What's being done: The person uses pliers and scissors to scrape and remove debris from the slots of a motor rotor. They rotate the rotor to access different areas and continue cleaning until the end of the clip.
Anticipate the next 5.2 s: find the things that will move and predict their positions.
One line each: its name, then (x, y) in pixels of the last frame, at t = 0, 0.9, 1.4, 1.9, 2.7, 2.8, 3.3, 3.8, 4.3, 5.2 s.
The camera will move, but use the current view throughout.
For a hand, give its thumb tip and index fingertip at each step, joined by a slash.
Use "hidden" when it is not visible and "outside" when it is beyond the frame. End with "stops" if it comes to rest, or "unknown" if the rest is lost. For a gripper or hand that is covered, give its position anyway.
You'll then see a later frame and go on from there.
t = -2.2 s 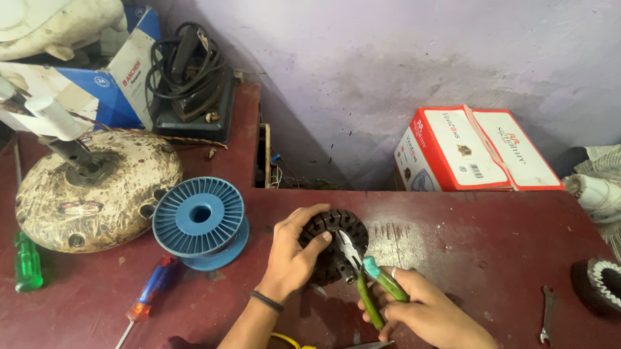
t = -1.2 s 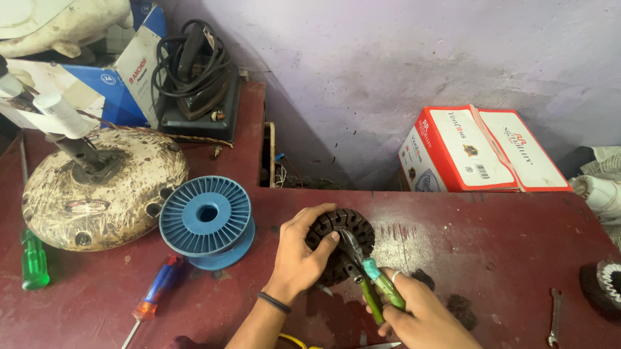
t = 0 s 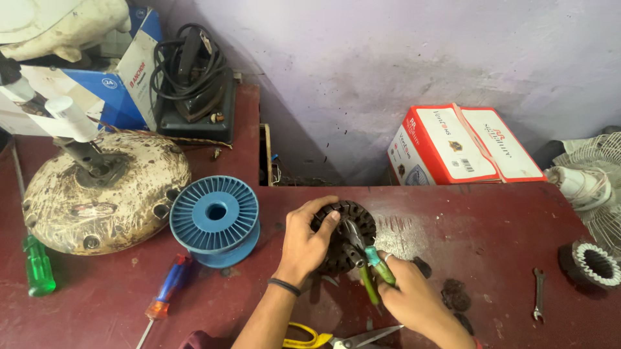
green-handled pliers: (368, 262) (365, 260) (376, 246) (372, 265) (355, 333) (359, 311) stops
left hand: (336, 213)/(334, 199) (339, 213)/(337, 200) (339, 215)/(340, 201) (339, 216)/(339, 203) (348, 230)/(338, 205) (344, 229)/(339, 203) (340, 230)/(343, 202) (348, 225)/(342, 203) (345, 227)/(344, 203) (350, 231)/(349, 206)
right hand: (381, 283)/(369, 264) (349, 300)/(363, 288) (391, 270)/(393, 248) (369, 300)/(362, 294) (384, 339)/(374, 324) (398, 304)/(400, 286) (356, 230)/(360, 214) (356, 227)/(360, 217) (356, 230)/(363, 218) (363, 227)/(364, 209)

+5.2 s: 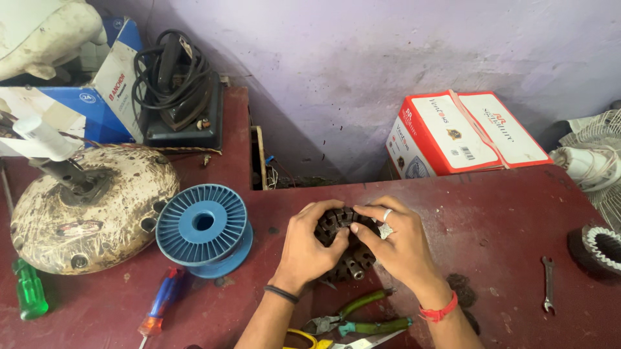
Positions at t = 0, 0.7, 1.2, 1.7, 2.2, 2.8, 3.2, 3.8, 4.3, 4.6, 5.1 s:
dark round slotted motor rotor: (346, 244) (346, 244) (344, 244) (346, 241) (346, 242) (343, 247) (347, 250) (362, 257) (384, 281) (380, 268) (371, 294)
green-handled pliers: (353, 318) (353, 318) (353, 318) (353, 318) (346, 322) (354, 330) (418, 262) (407, 228) (438, 316) (468, 335) outside
left hand: (343, 232)/(340, 206) (341, 233)/(340, 205) (329, 233)/(338, 206) (338, 230)/(340, 202) (343, 232)/(340, 203) (338, 241)/(336, 206) (333, 239)/(343, 210) (332, 221)/(326, 194) (366, 248)/(359, 244) (376, 316)/(371, 314) (389, 318)/(391, 315)
right hand: (356, 226)/(356, 207) (355, 223)/(358, 207) (406, 338)/(411, 305) outside/(427, 308) (372, 344)/(353, 297) outside/(372, 304) (397, 261)/(406, 252) (396, 252)/(407, 247) (398, 316)/(399, 318) outside/(445, 320) outside

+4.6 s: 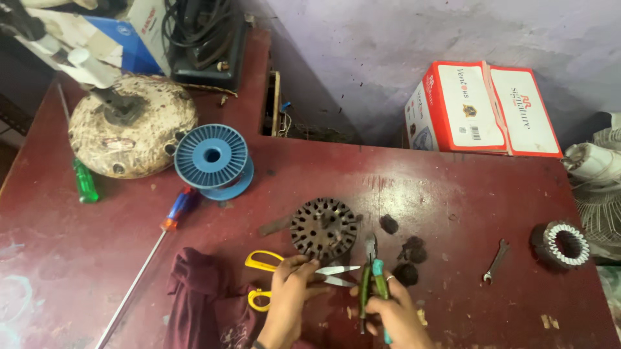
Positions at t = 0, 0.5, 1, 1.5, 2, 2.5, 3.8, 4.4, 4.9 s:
dark round slotted motor rotor: (323, 229) (317, 247) (304, 239) stops
green-handled pliers: (374, 277) (365, 295) (361, 292) (350, 298) (346, 295) (339, 288) stops
left hand: (313, 260)/(313, 260) (326, 264)/(331, 263) (303, 254)/(310, 250) (304, 257)/(307, 253) stops
right hand: (368, 301)/(369, 270) (366, 325)/(353, 298) (373, 326)/(353, 286) (367, 328)/(344, 298) (368, 320)/(343, 289) (351, 315)/(341, 303) (327, 324)/(340, 319) (354, 313)/(354, 311) (353, 310)/(342, 302)

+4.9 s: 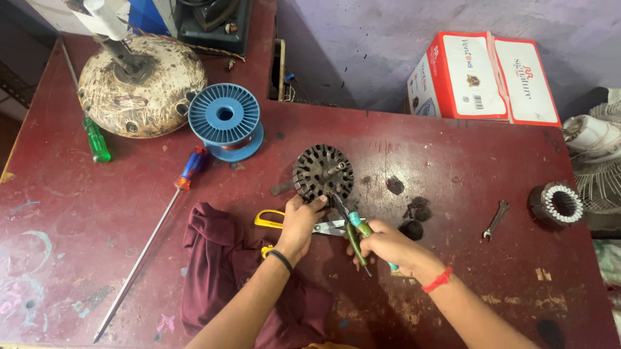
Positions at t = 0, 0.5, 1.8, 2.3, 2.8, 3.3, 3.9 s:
right hand: (364, 250)/(354, 242) (333, 246)/(346, 248) (366, 250)/(355, 240) (343, 253)/(341, 254) (334, 263)/(345, 255) (354, 262)/(343, 253) (336, 262)/(346, 260)

